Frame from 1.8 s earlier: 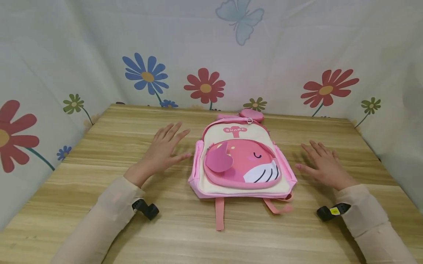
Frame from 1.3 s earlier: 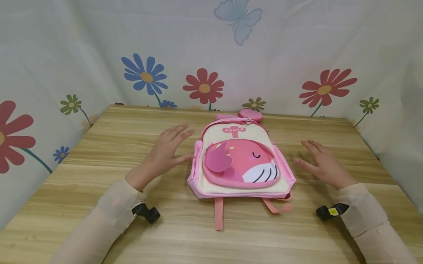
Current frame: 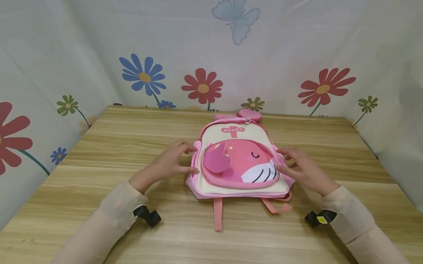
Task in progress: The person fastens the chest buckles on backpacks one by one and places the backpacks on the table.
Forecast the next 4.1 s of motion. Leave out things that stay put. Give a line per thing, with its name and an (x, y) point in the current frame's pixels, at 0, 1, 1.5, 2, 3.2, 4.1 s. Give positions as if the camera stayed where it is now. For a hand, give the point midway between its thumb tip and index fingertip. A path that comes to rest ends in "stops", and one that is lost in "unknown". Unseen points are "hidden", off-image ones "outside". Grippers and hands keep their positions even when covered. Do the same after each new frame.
pink whale backpack: (238, 158) (238, 159) (238, 158) (237, 157) (219, 152) (209, 149)
left hand: (195, 160) (197, 160) (197, 156) (197, 148) (194, 125) (202, 115)
right hand: (271, 159) (266, 164) (266, 165) (264, 167) (247, 169) (232, 172)

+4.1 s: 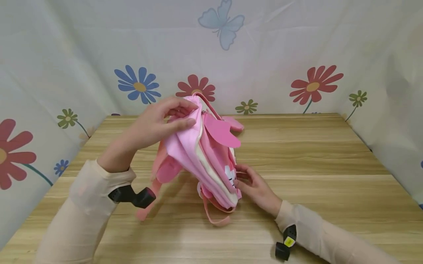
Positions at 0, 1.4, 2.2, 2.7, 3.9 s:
pink whale backpack: (204, 150) (214, 150) (228, 148) (229, 147) (238, 148)
left hand: (193, 116) (226, 108) (239, 88) (233, 82) (196, 106)
right hand: (228, 173) (244, 163) (242, 104) (232, 107) (247, 114)

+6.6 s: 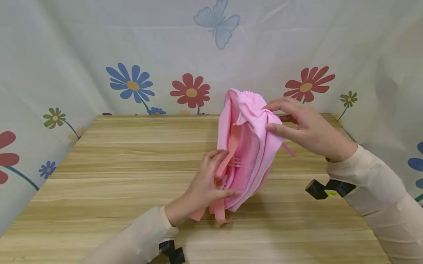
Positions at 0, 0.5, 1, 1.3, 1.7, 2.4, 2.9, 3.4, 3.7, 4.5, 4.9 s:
pink whale backpack: (248, 149) (251, 150) (253, 151) (252, 153) (251, 155) (237, 163) (232, 166) stops
left hand: (230, 170) (232, 172) (232, 175) (232, 175) (231, 176) (226, 178) (225, 180) (225, 180) (225, 179) (207, 165) (203, 166)
right hand: (258, 121) (264, 125) (273, 132) (279, 137) (283, 143) (276, 160) (275, 171) (273, 177) (272, 177) (275, 161) (252, 155)

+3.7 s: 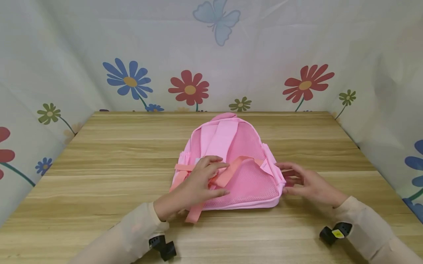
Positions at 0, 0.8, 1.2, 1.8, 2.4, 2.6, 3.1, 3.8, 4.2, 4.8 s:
left hand: (225, 177) (207, 163) (202, 165) (201, 168) (200, 169) (200, 169) (199, 168) (203, 165) (210, 167) (219, 170)
right hand: (272, 176) (275, 160) (252, 154) (211, 157) (199, 162) (200, 163) (205, 159) (223, 159) (230, 163) (233, 168)

